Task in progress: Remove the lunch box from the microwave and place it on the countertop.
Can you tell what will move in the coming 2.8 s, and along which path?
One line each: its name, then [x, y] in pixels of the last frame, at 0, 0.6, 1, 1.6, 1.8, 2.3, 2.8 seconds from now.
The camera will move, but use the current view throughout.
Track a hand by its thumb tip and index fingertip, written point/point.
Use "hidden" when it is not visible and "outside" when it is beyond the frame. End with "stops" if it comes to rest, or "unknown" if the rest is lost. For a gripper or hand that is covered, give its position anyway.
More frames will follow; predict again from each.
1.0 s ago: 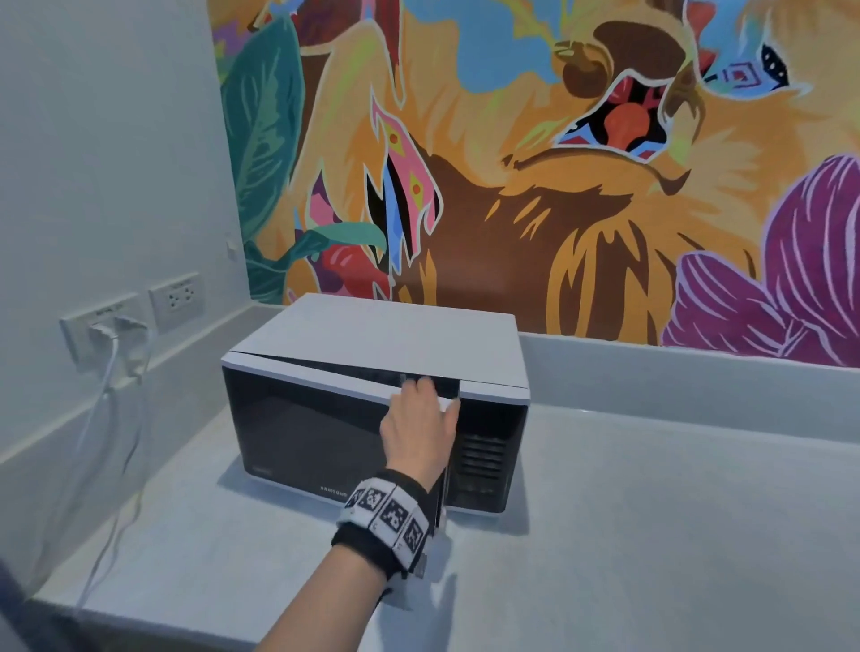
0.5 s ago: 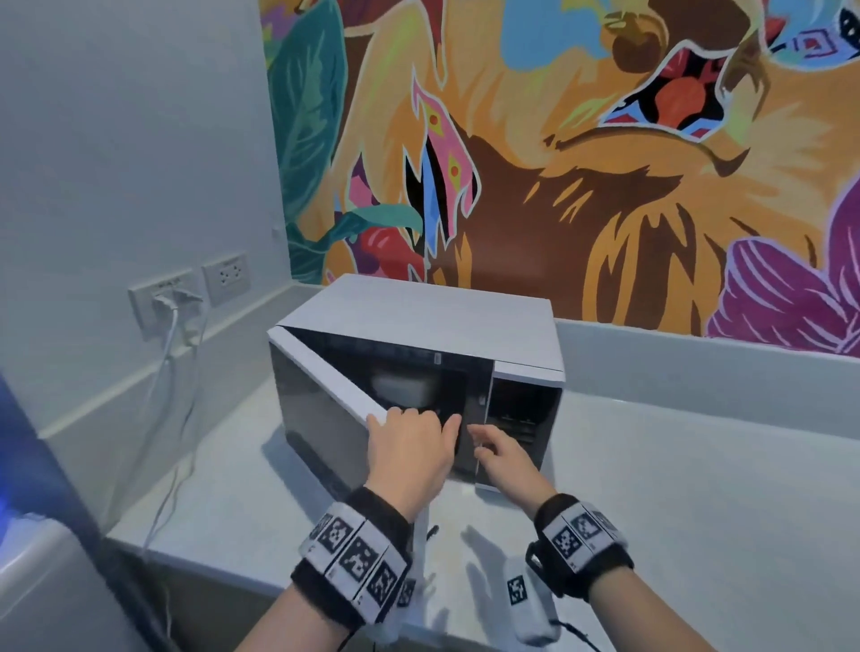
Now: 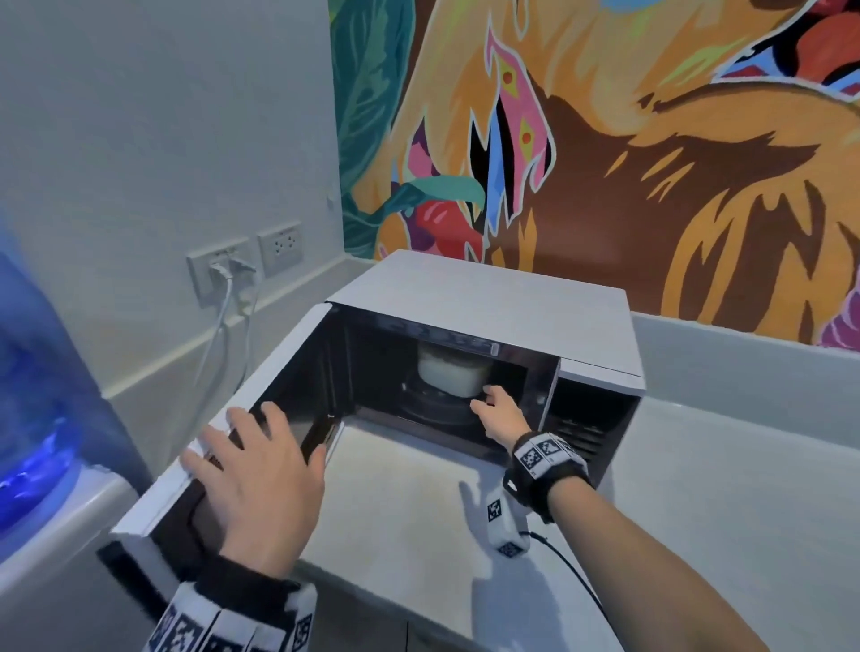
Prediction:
microwave door: [249, 437] [267, 422] stops
clear plastic lunch box: [451, 368] [451, 368] [453, 377] [432, 384] [449, 433] [709, 612] [739, 582]
left hand: [319, 467]/[260, 433] [420, 369]/[411, 390] [426, 361]/[424, 367] [407, 366]/[384, 366] [425, 419]/[393, 406] [666, 574]/[632, 551] [698, 551]/[657, 523]
right hand: [470, 401]/[480, 388] [479, 381]/[476, 376] [476, 377]/[472, 369] [460, 381]/[462, 387] [480, 422]/[495, 424] [777, 614]/[773, 603] [809, 612]/[817, 593]

